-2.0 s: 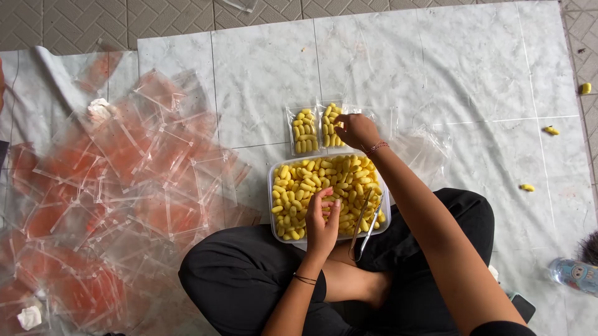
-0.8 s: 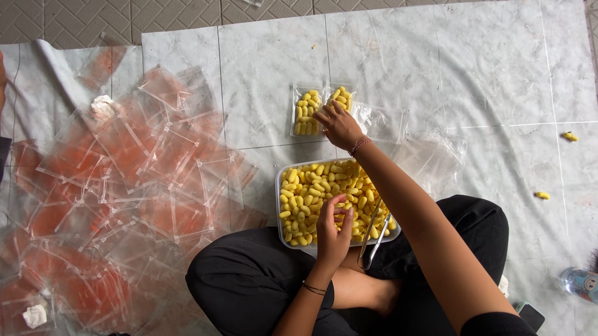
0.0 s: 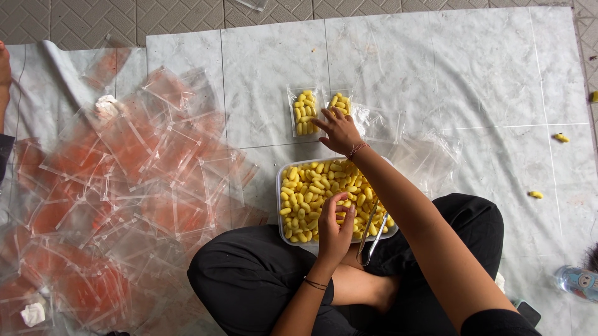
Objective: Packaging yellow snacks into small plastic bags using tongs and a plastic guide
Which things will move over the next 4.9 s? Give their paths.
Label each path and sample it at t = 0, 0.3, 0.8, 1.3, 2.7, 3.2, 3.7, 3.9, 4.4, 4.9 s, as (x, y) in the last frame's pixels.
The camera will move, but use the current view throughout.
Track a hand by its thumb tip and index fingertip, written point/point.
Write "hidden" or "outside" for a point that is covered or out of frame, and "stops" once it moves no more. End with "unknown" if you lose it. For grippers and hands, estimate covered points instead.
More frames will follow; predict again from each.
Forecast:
clear plastic bag: hidden hidden hidden hidden (424, 161) (427, 159) (423, 153) (423, 154) (430, 138) (338, 210)
left hand: (354, 207)/(347, 195) (353, 207)/(347, 195) (353, 207)/(346, 195) (352, 207)/(346, 194) (343, 210)/(335, 197) (336, 209)/(329, 196) (335, 208)/(328, 196) (335, 208)/(328, 196) (346, 212)/(339, 200) (345, 223)/(362, 207)
right hand: (322, 140)/(313, 121) (315, 144)/(306, 125) (318, 144)/(314, 119) (318, 132)/(313, 108) (434, 173)/(429, 143) (427, 173)/(457, 135) (452, 156)/(457, 149) (454, 161)/(461, 150) (451, 157)/(464, 149) (360, 228)/(370, 209)

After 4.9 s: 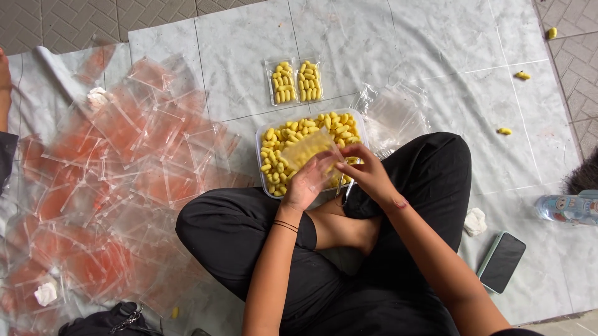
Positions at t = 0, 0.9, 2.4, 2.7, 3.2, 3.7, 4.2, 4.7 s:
metal tongs: (345, 185) (345, 185) (362, 173) (328, 186) (291, 157) (295, 154) (296, 149) (300, 148)
clear plastic bag: (311, 154) (286, 140) (258, 148) (259, 149) (284, 144) (287, 138) stops
left hand: (316, 161)/(332, 147) (296, 167)/(292, 130) (256, 151)/(277, 141) (256, 153)/(281, 140) (282, 150)/(300, 140) (291, 151)/(311, 142) (300, 153)/(312, 143) (301, 147)/(315, 140)
right hand: (332, 167)/(341, 150) (436, 166)/(452, 144) (368, 189)/(375, 160) (339, 204)/(338, 181) (315, 169)/(329, 156) (320, 175)/(314, 179) (321, 171)/(316, 173) (321, 172)/(315, 171)

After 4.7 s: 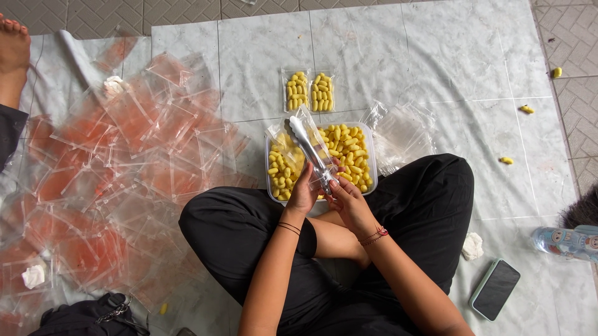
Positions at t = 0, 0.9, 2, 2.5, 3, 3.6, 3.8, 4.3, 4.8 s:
metal tongs: (310, 154) (461, 146) (369, 180) (403, 186) (302, 271) (362, 179) (390, 162) (391, 178) (376, 183)
clear plastic bag: (301, 142) (280, 138) (283, 143) stops
left hand: (315, 152)/(328, 147) (284, 154)/(302, 146) (285, 154)/(304, 149) stops
right hand: (329, 179)/(323, 178) (482, 171)/(460, 177) (358, 207)/(357, 196) (375, 203)/(378, 194) (317, 278)/(312, 258) (359, 208)/(365, 201) (379, 190)/(382, 185) (365, 209)/(366, 199) (361, 213)/(361, 198)

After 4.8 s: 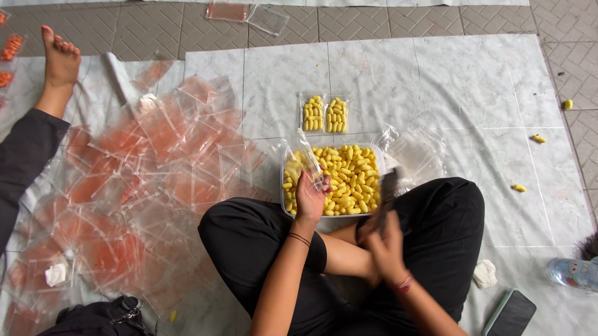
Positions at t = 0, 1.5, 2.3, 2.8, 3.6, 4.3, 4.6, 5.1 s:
metal tongs: (386, 201) (357, 174) (372, 194) (382, 195) (340, 191) (347, 196) stops
clear plastic bag: (300, 158) (294, 163) (294, 161) (293, 162) (295, 169) (301, 166) (300, 166) (323, 165)
left hand: (303, 172)/(320, 167) (293, 168)/(312, 160) (292, 168)/(312, 160) (291, 169)/(310, 161) (304, 168)/(316, 161) (317, 170)/(331, 164) (319, 170)/(334, 162) (344, 180)/(354, 173)
right hand: (371, 229)/(371, 215) (365, 189)/(363, 169) (380, 211)/(383, 191) (381, 215)/(385, 192) (351, 208)/(349, 187) (349, 212)/(347, 192) (351, 212)/(349, 194) (354, 205)/(346, 196)

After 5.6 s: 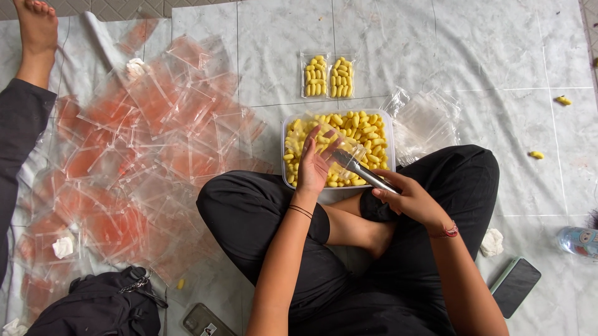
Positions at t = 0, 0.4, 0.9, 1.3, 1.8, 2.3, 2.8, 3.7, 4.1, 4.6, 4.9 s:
metal tongs: (365, 173) (359, 164) (358, 166) (360, 169) (348, 169) (364, 158) (377, 169) (358, 169) (354, 164) stops
clear plastic bag: (327, 145) (339, 151) (338, 152) (328, 149) (326, 153) (290, 148) (296, 147) (323, 148) (329, 151) (330, 151) (325, 152)
left hand: (313, 138)/(318, 125) (330, 147)/(334, 137) (326, 145)/(332, 136) (312, 141)/(315, 134) (319, 142)/(318, 139) (278, 139)/(278, 138) (283, 139)/(284, 136) (311, 141)/(313, 139) (320, 142)/(322, 141) (320, 143)/(324, 142) (313, 142)/(316, 140)
right hand: (374, 193)/(371, 171) (364, 181)/(376, 168) (360, 182)/(371, 167) (363, 185)/(373, 171) (350, 186)/(360, 172) (371, 174)/(377, 155) (380, 184)/(384, 167) (370, 186)/(371, 164) (360, 183)/(369, 161) (359, 180)/(367, 164) (355, 184)/(364, 168)

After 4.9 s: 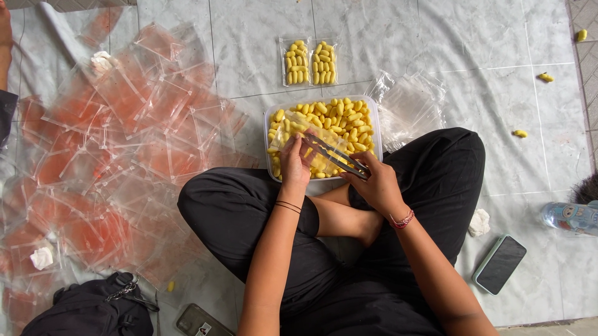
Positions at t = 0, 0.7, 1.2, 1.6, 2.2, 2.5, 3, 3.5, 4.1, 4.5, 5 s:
metal tongs: (337, 156) (338, 156) (371, 159) (372, 157) (372, 166) (374, 164) (363, 163) (375, 166) (360, 171) (361, 168) (352, 163)
clear plastic bag: (311, 143) (307, 142) (293, 139) (291, 138) (301, 140) (295, 139) (305, 138) (297, 137) (303, 137) (295, 134) (304, 135)
left hand: (298, 133)/(301, 130) (294, 134)/(298, 129) (279, 133)/(282, 127) (277, 134)/(280, 126) (286, 131)/(290, 125) (282, 133)/(285, 127) (294, 133)/(299, 128) (283, 132)/(287, 126) (291, 132)/(295, 125) (283, 131)/(287, 126) (293, 131)/(296, 125)
right hand: (343, 174)/(351, 157) (345, 176)/(352, 157) (378, 174)/(380, 154) (382, 173)/(385, 153) (383, 182)/(382, 159) (384, 180)/(384, 157) (371, 180)/(371, 157) (379, 180)/(382, 161) (368, 183)/(366, 166) (372, 183)/(370, 169) (361, 177)/(361, 158)

